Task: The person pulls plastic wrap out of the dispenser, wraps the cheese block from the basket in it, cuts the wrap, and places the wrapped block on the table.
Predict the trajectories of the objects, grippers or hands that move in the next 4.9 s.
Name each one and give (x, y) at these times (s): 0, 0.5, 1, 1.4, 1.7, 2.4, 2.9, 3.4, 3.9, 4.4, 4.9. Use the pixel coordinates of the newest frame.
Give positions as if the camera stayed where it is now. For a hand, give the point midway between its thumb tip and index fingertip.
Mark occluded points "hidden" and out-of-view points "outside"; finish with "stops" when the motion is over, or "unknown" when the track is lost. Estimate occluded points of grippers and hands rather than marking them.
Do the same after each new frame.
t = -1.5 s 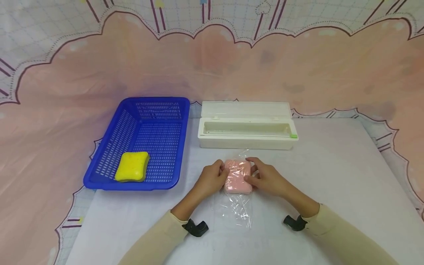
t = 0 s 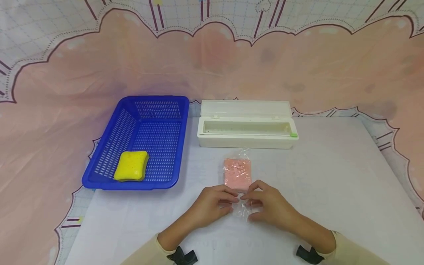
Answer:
left hand: (231, 206) (239, 208) (234, 193) (232, 181) (229, 176) (230, 182) (227, 181) (224, 185) (220, 174) (226, 172) (229, 169)
right hand: (240, 211) (241, 198) (238, 197) (237, 184) (238, 178) (237, 185) (240, 185) (244, 180) (249, 180) stops

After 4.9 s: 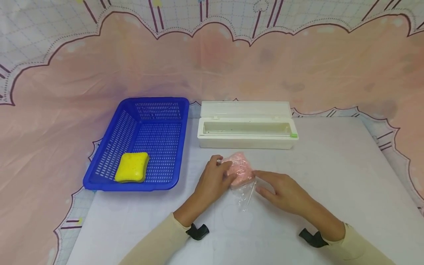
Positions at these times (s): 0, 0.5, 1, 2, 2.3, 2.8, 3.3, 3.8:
left hand: (229, 170) (221, 178) (233, 200) (235, 180) (230, 174) (229, 169) (230, 176) (226, 182)
right hand: (251, 181) (246, 186) (244, 191) (239, 188) (238, 180) (238, 170) (238, 181) (239, 181)

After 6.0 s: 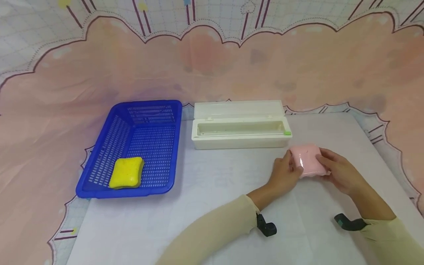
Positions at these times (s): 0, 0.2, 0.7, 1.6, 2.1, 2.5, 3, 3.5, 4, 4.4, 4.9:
clear plastic wrap sheet: hidden hidden hidden hidden hidden (238, 135) (239, 135) (239, 126) (240, 123) (243, 123) (242, 128)
left hand: (293, 159) (292, 158) (290, 157) (272, 172) (220, 145) (207, 138) (206, 138) (205, 125) (200, 118) (195, 118) (181, 125)
right hand: (310, 151) (311, 149) (309, 149) (315, 147) (284, 127) (262, 137) (263, 133) (264, 125) (271, 121) (282, 117) (295, 120)

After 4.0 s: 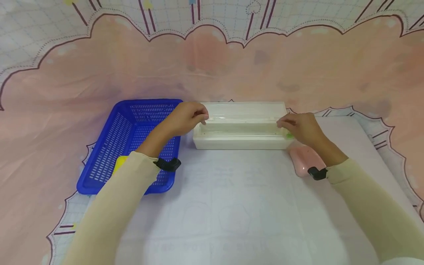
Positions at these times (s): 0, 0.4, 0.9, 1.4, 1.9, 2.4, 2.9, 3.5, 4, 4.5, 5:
clear plastic wrap sheet: (242, 124) (245, 124) (244, 129) (244, 173) (247, 193) (241, 192) (240, 189) (240, 195) stops
left hand: (202, 118) (197, 118) (183, 125) (194, 202) (193, 233) (202, 229) (196, 209) (202, 209) (202, 209) (201, 208) (190, 202)
right hand: (273, 123) (284, 119) (298, 122) (287, 186) (306, 199) (277, 220) (272, 205) (266, 198) (269, 204) stops

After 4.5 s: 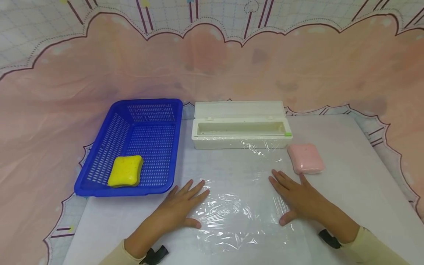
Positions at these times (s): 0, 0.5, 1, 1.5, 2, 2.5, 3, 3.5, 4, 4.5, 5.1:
yellow cheese block: (126, 171) (126, 171) (126, 171) (125, 172) (125, 173) (128, 162) (172, 167) (233, 194) (245, 198) (243, 200) (241, 200)
left hand: (201, 208) (190, 202) (139, 149) (134, 157) (135, 162) (127, 146) (155, 152) (214, 180) (226, 187) (224, 188) (223, 193)

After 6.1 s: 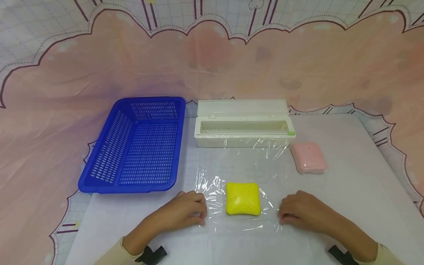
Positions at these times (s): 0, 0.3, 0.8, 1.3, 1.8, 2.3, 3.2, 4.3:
yellow cheese block: (243, 199) (243, 199) (243, 199) (243, 199) (243, 197) (243, 196) (236, 194) (245, 187)
clear plastic wrap sheet: (242, 187) (242, 186) (241, 182) (242, 181) (243, 180) (243, 178) (241, 177) (244, 166)
left hand: (199, 223) (200, 213) (198, 205) (210, 223) (211, 221) (206, 206) (206, 185) (232, 185)
right hand: (276, 222) (276, 214) (267, 214) (267, 211) (270, 210) (271, 201) (269, 192) (249, 189)

